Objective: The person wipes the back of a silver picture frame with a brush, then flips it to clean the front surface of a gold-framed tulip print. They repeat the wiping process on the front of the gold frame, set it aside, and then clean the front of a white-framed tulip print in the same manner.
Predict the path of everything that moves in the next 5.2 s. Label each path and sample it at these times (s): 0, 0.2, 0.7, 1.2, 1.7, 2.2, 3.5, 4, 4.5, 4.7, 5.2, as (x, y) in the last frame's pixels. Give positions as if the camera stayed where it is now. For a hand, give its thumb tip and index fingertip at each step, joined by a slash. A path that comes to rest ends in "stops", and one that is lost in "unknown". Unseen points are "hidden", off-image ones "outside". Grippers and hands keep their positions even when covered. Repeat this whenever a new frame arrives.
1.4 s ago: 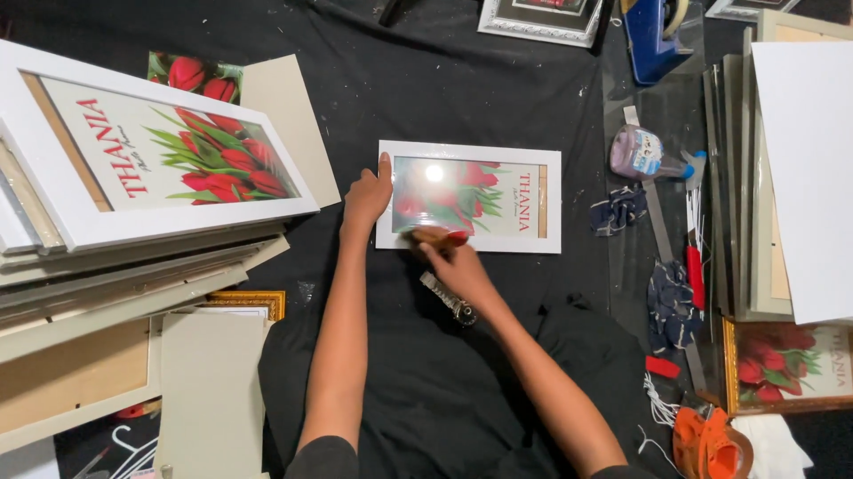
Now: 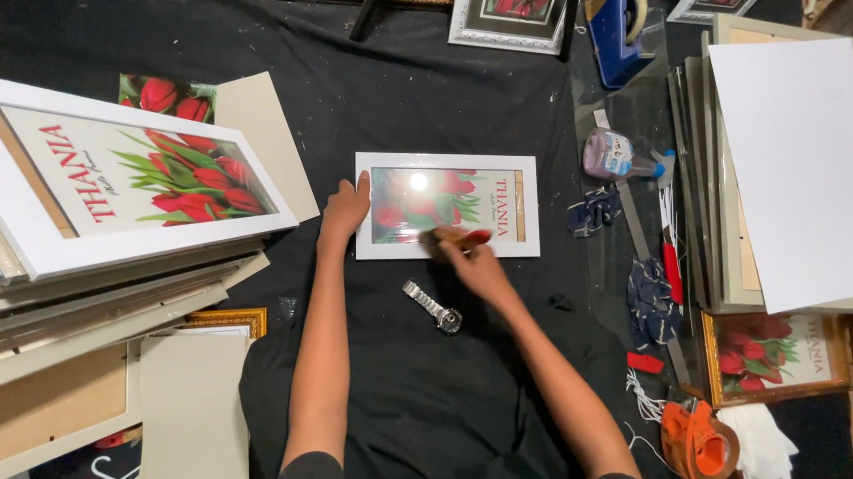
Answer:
red-tipped paintbrush: (454, 239) (550, 198) (517, 182) (413, 173) (366, 158) (373, 218) (450, 264) (464, 258) (463, 251) (488, 229) (491, 243)
left hand: (365, 173)/(349, 189) (368, 175)/(350, 188) (370, 177)/(351, 187) (344, 166)/(360, 195) (329, 161)/(354, 197) (329, 162)/(360, 207) (353, 173)/(346, 193) (359, 175)/(348, 193) (367, 181)/(348, 192) (367, 181)/(348, 192) (373, 189)/(348, 192)
right hand: (436, 239)/(437, 231) (540, 195)/(545, 182) (499, 183)/(503, 179) (418, 172)/(412, 149) (358, 168)/(349, 154) (369, 230)/(376, 228) (436, 277)/(419, 269) (465, 267)/(448, 250) (463, 259)/(445, 234) (477, 229)/(469, 216) (476, 248)/(473, 230)

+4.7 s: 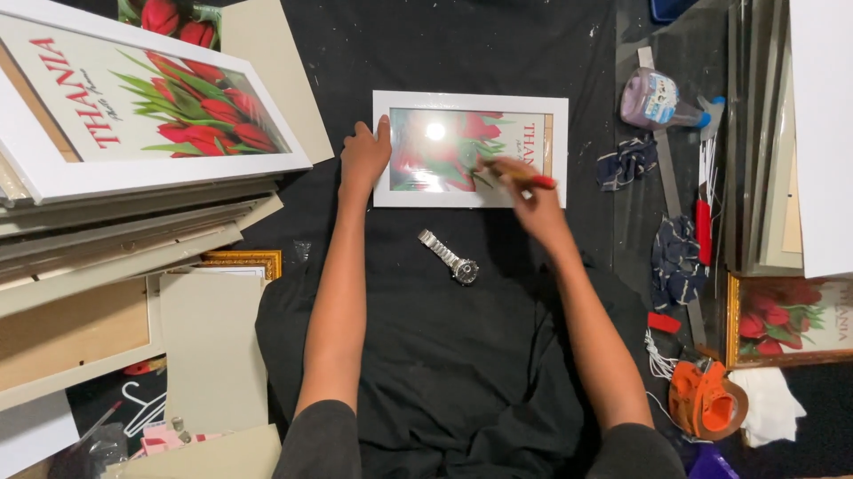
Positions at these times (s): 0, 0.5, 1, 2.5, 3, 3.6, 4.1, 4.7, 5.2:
red-tipped paintbrush: (513, 174) (515, 190) (562, 171) (597, 163) (448, 200) (556, 174) (491, 189) (581, 172) (591, 184)
left hand: (385, 119)/(364, 131) (391, 128)/(364, 132) (487, 279)/(478, 245) (393, 152)/(358, 147) (376, 147)/(363, 152) (381, 152)/(363, 145) (380, 153)/(362, 138) (388, 156)/(358, 143) (391, 151)/(363, 146)
right hand: (501, 173)/(493, 159) (498, 195)/(496, 175) (549, 172)/(547, 155) (580, 167)/(585, 149) (433, 209)/(430, 191) (560, 187)/(560, 157) (472, 186)/(472, 182) (577, 187)/(594, 164) (563, 163)/(570, 163)

